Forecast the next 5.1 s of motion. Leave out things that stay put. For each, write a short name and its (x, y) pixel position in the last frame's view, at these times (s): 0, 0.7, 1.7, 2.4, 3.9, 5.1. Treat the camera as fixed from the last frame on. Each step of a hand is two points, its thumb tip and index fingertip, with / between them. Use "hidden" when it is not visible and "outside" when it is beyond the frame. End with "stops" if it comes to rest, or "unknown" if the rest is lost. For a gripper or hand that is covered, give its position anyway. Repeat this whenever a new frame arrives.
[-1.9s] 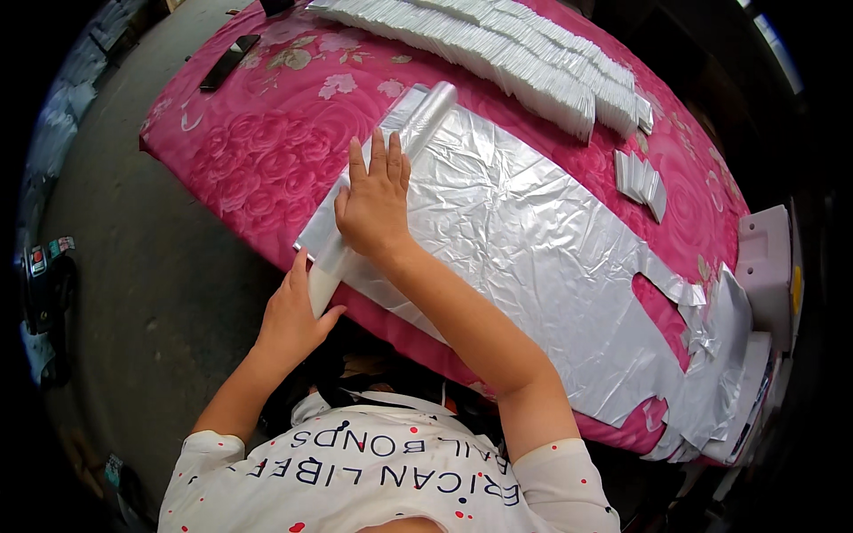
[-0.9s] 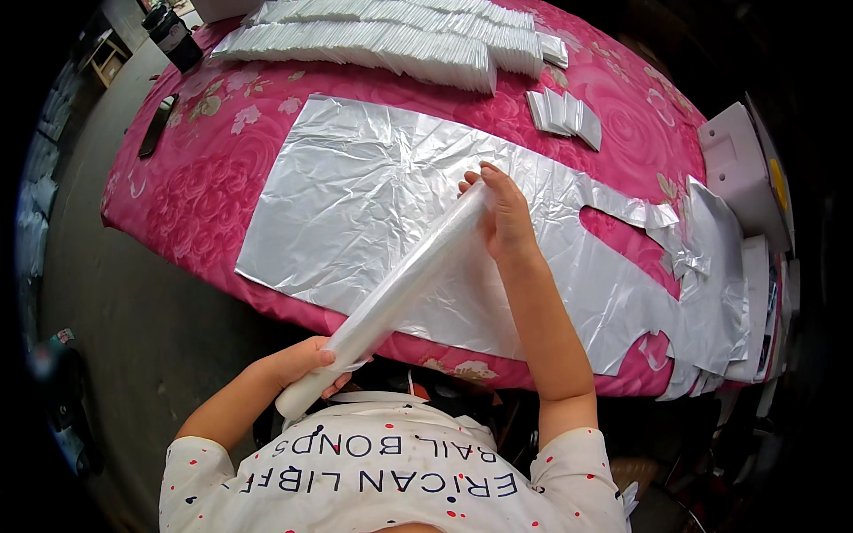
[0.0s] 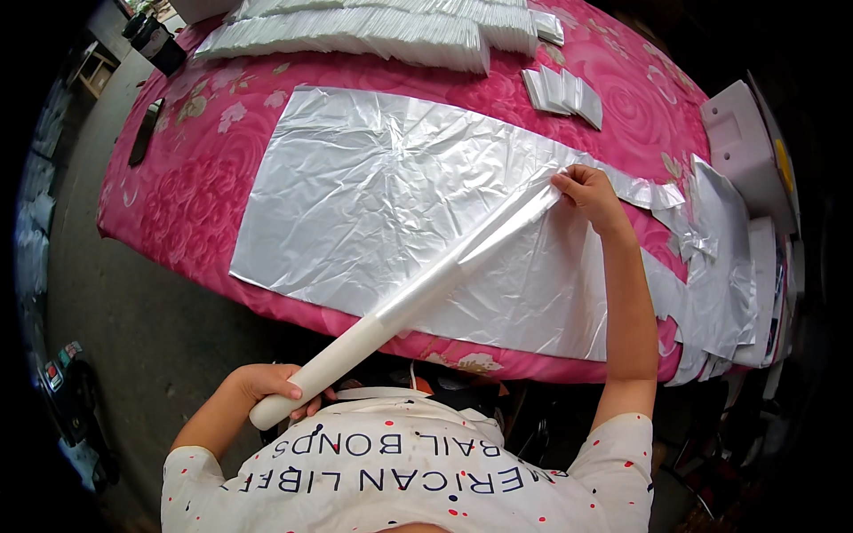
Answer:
cream plastic rolling tube: (367, 334) (455, 266) (570, 186) (488, 158) (493, 148) (493, 148)
thin white plastic apron: (469, 253) (482, 237) (477, 259) (461, 262) (470, 224) (466, 276)
left hand: (299, 398)/(331, 398) (417, 288)/(433, 255) (442, 376)/(471, 322) (446, 360)/(471, 329) (462, 314)/(465, 247) (440, 340)/(460, 303)
right hand: (553, 178)/(558, 188) (540, 166)/(546, 174) (593, 261)/(602, 221) (526, 184)/(509, 150) (479, 244)/(483, 259) (485, 298)/(471, 282)

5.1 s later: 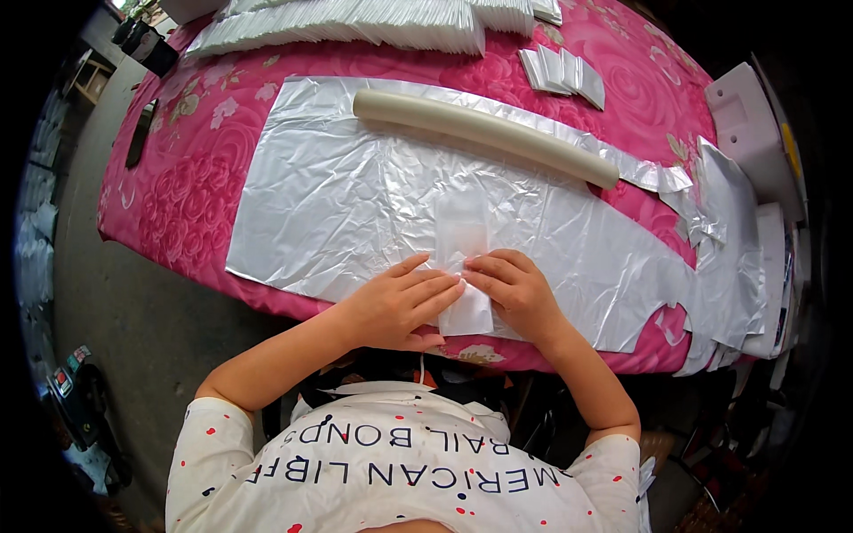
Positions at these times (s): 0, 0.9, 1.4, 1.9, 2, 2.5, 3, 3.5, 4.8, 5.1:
cream plastic rolling tube: (488, 129) (488, 129) (488, 129) (488, 129) (488, 129) (488, 129) (488, 129) (488, 129) (557, 263) (556, 258)
thin white plastic apron: (464, 264) (460, 230) (465, 230) (464, 230) (460, 231) (351, 307) (571, 120) (611, 97) stops
left hand: (440, 332)/(459, 292) (439, 245)/(414, 175) (484, 284)/(466, 203) (455, 304)/(455, 233) (417, 335)/(436, 305) (335, 340)/(342, 339) (365, 344)/(373, 317) (362, 320)/(377, 301) (537, 285)/(562, 279) (537, 284)/(561, 274)
right hand: (486, 287)/(471, 271) (479, 237)/(485, 251) (479, 236)/(486, 250) (473, 266)/(479, 232) (438, 257)/(439, 211) (308, 365)/(307, 308) (580, 134)/(579, 128) (562, 206)/(581, 173) (648, 296)/(664, 273) (691, 313)/(700, 303)

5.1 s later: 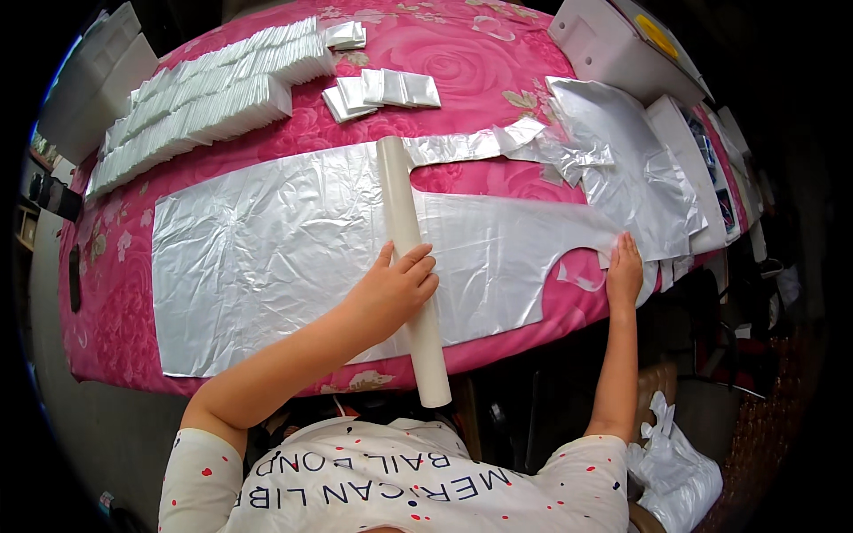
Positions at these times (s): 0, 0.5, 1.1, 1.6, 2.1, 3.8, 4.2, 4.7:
thin white plastic apron: (353, 253) (356, 260) (340, 265) (336, 255) (342, 255) (319, 255) (297, 261) (308, 249)
left hand: (407, 297)/(427, 279) (427, 323)/(449, 289) (200, 297)/(206, 295) (386, 296)/(387, 247) (394, 300)/(387, 251) (235, 293)/(219, 266) (238, 271)/(233, 239) (340, 164)/(374, 181)
right hand: (612, 248)/(619, 234) (517, 292)/(532, 292) (432, 380)/(459, 357) (425, 399)/(445, 391) (403, 186)/(407, 224) (640, 149)/(626, 149) (465, 246)/(458, 209) (428, 303)/(415, 247)

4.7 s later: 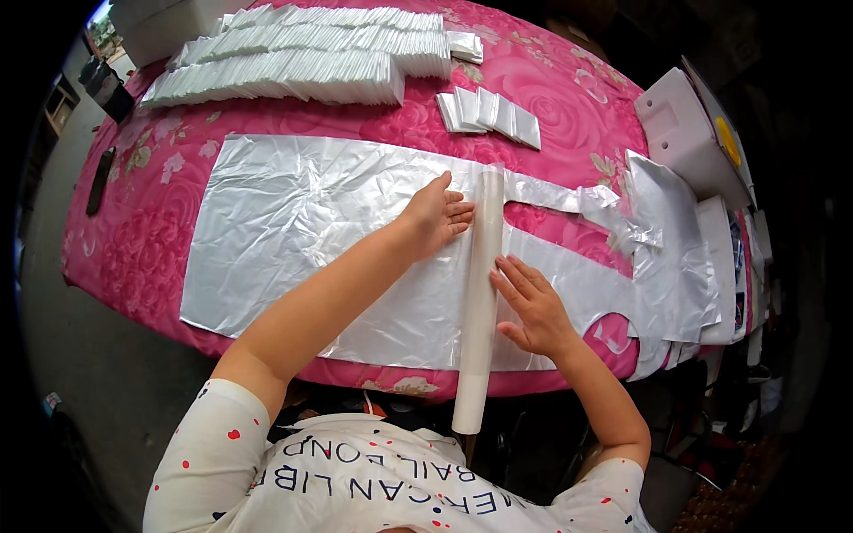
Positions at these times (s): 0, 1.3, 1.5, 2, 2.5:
cream plastic rolling tube: (480, 296) (227, 253) (227, 260) (290, 220) (316, 266)
thin white plastic apron: (380, 240) (229, 236) (229, 227) (297, 194) (332, 227)
left hand: (442, 171)/(461, 196) (248, 370)/(213, 323) (231, 393)/(257, 341) (295, 349)/(299, 319) (289, 345)/(310, 340)
right hand: (489, 327)/(492, 272) (213, 247)/(240, 191) (206, 234)/(222, 203) (243, 243)/(269, 205) (299, 231)/(320, 209)

